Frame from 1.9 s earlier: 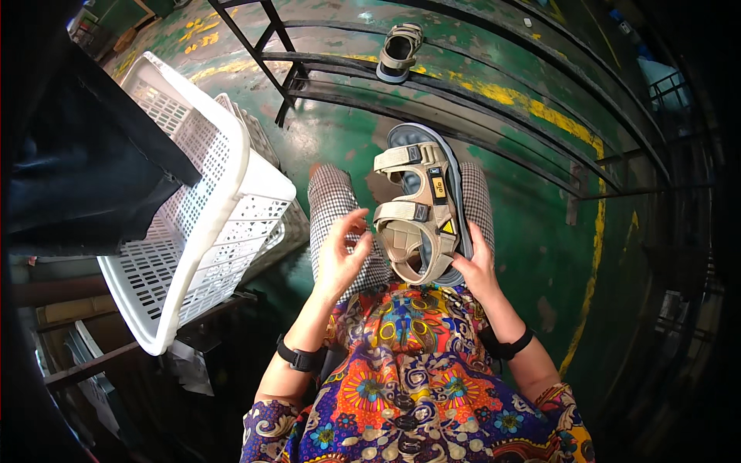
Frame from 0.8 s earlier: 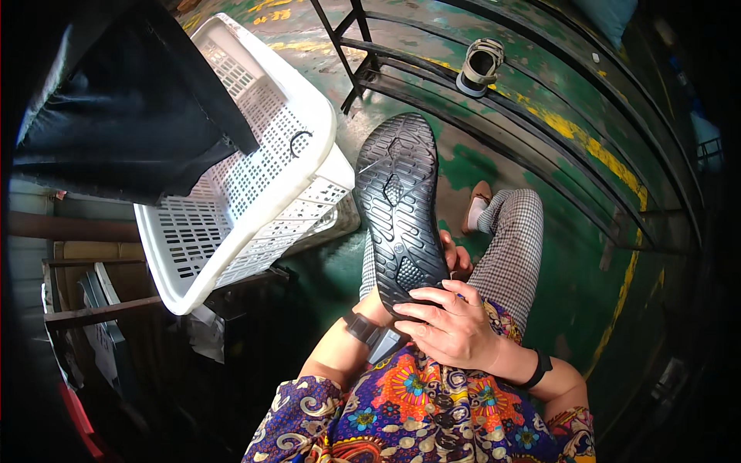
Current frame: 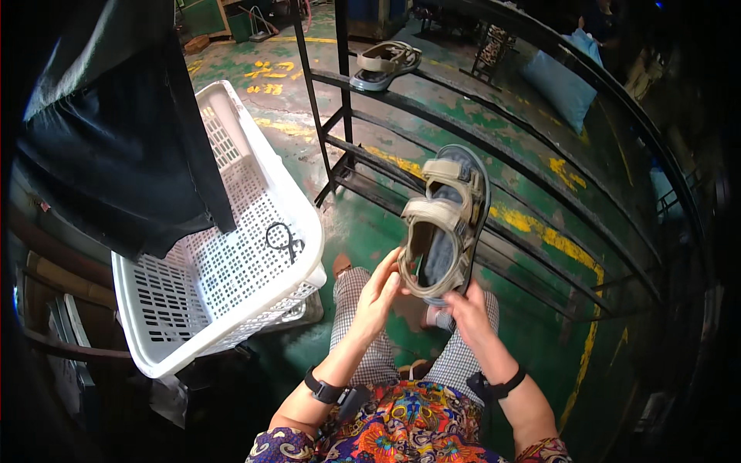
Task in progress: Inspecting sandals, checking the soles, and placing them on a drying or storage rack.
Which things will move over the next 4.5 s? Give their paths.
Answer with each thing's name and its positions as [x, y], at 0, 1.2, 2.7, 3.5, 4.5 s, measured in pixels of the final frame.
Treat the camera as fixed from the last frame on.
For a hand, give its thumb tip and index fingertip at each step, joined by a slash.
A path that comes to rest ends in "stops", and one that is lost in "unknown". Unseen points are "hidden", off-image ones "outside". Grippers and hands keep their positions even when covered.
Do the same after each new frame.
beige strap sandal with black sole: [446, 226] [426, 79] [426, 79] [426, 79] hidden
left hand: [402, 276]/[403, 257] [387, 312]/[392, 305] [372, 287]/[373, 282] stops
right hand: [447, 290]/[451, 271] [444, 265]/[443, 255] [465, 312]/[467, 306] stops

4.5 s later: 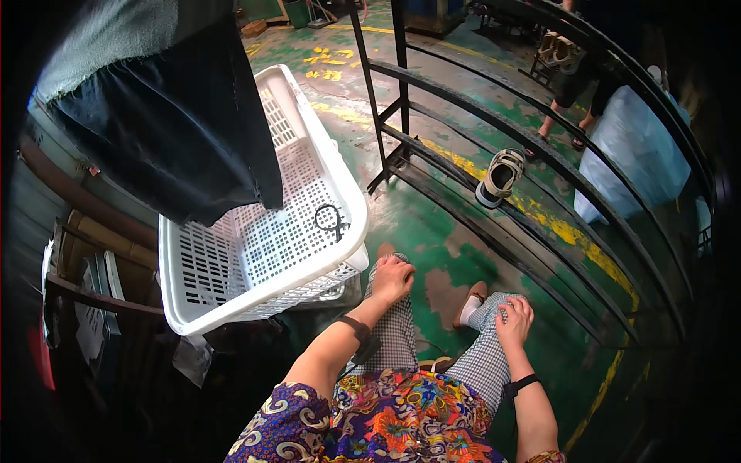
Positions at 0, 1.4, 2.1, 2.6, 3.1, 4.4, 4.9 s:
beige strap sandal with black sole: hidden hidden [253, 225] [235, 236] [259, 176] [489, 319] [474, 317]
left hand: [412, 277]/[413, 272] [251, 214]/[252, 215] [252, 227]/[250, 232] [216, 212]/[214, 216] [247, 232]/[259, 200] outside outside
right hand: [500, 317]/[502, 311] [512, 319]/[513, 313] [506, 323]/[508, 315] [501, 316]/[502, 309] [448, 295]/[438, 285] [471, 365]/[481, 340] [465, 362]/[481, 332]

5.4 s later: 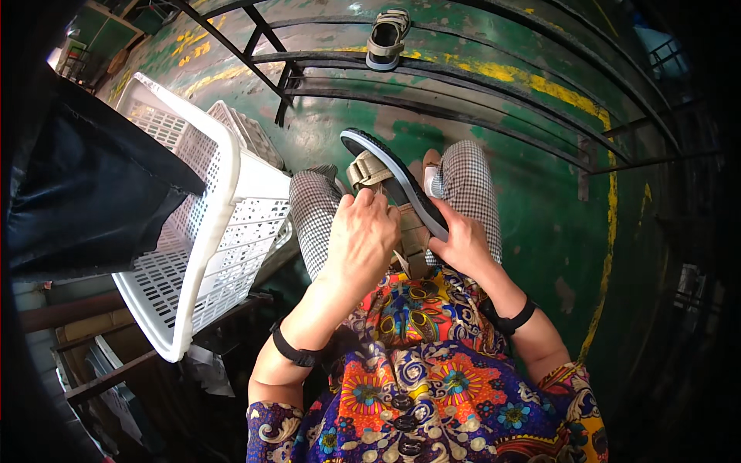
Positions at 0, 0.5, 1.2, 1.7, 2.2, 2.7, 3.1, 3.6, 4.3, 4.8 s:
beige strap sandal with black sole: [394, 194] [384, 198] [380, 186] [390, 190] [404, 168] [325, 187] [304, 190] [329, 167] [322, 82] [296, 28]
left hand: [392, 234]/[391, 217] [387, 219]/[380, 219] [406, 254]/[408, 243] [371, 211]/[368, 207] [415, 233]/[388, 189] [372, 222]/[390, 215] [356, 234]/[375, 222] [354, 194]/[362, 183] [324, 209]/[323, 196] [327, 209]/[327, 193]
right hand: [435, 237]/[433, 197] [429, 238]/[426, 198] [436, 229]/[430, 194] [441, 236]/[430, 203] [435, 225]/[434, 187] [374, 297]/[356, 281] unknown

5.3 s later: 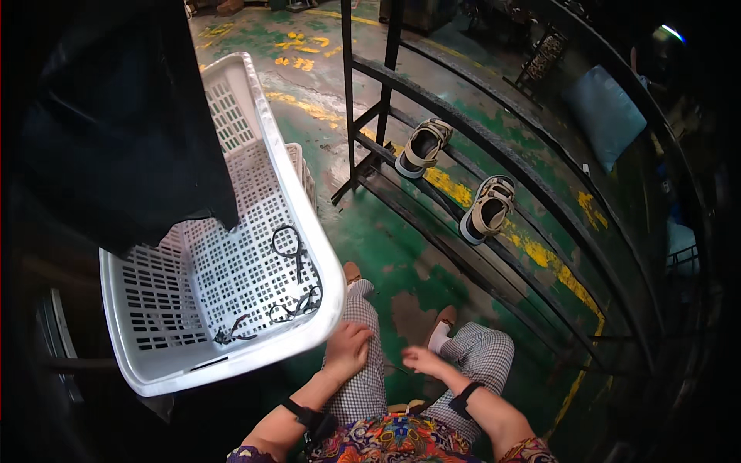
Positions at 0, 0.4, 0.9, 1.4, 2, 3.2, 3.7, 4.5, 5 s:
large white plastic basket: [226, 249] [226, 249] [226, 249] [226, 249] [226, 249] [209, 243] [219, 253] [218, 246] [223, 229]
left hand: [365, 341]/[370, 334] [379, 337]/[382, 330] [375, 336]/[379, 330] [376, 361]/[385, 352] [325, 332]/[331, 294] [303, 331]/[311, 284] [280, 389]/[286, 370] [214, 347]/[226, 324] [254, 208]/[260, 196]
right hand: [403, 362]/[401, 353] [403, 405]/[403, 397] [472, 370]/[472, 358] [488, 365]/[491, 354] [393, 398]/[402, 398] [398, 330]/[394, 331] [406, 233]/[400, 222] [267, 289]/[288, 220] [386, 271]/[380, 263]

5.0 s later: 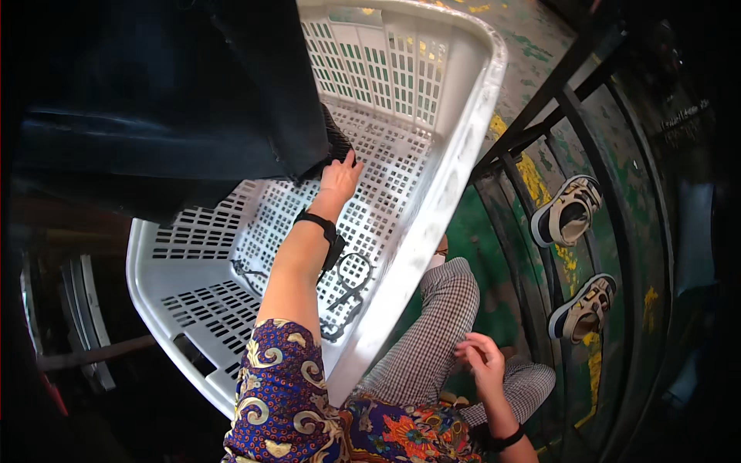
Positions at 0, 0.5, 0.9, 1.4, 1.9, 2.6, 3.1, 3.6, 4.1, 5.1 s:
beige strap sandal with black sole: [332, 139] [332, 151] [281, 267] [386, 411] [509, 397] [515, 395] [519, 394] [505, 392] [516, 377] [490, 359]
left hand: [348, 181]/[358, 166] [325, 192]/[330, 183] [229, 273]/[244, 253] outside [493, 403]/[491, 397] [477, 422]/[473, 424] [480, 411]/[472, 415] [500, 429]/[496, 423] [476, 426]/[497, 396] [469, 402]/[492, 407]
right hand: [467, 349]/[466, 335] [476, 342]/[474, 329] [466, 374]/[463, 361] [479, 438]/[499, 421] [502, 433]/[515, 405] [510, 426]/[514, 405] [508, 416]/[530, 402] [502, 420]/[527, 409] [508, 418]/[524, 397] [431, 451]/[433, 449]

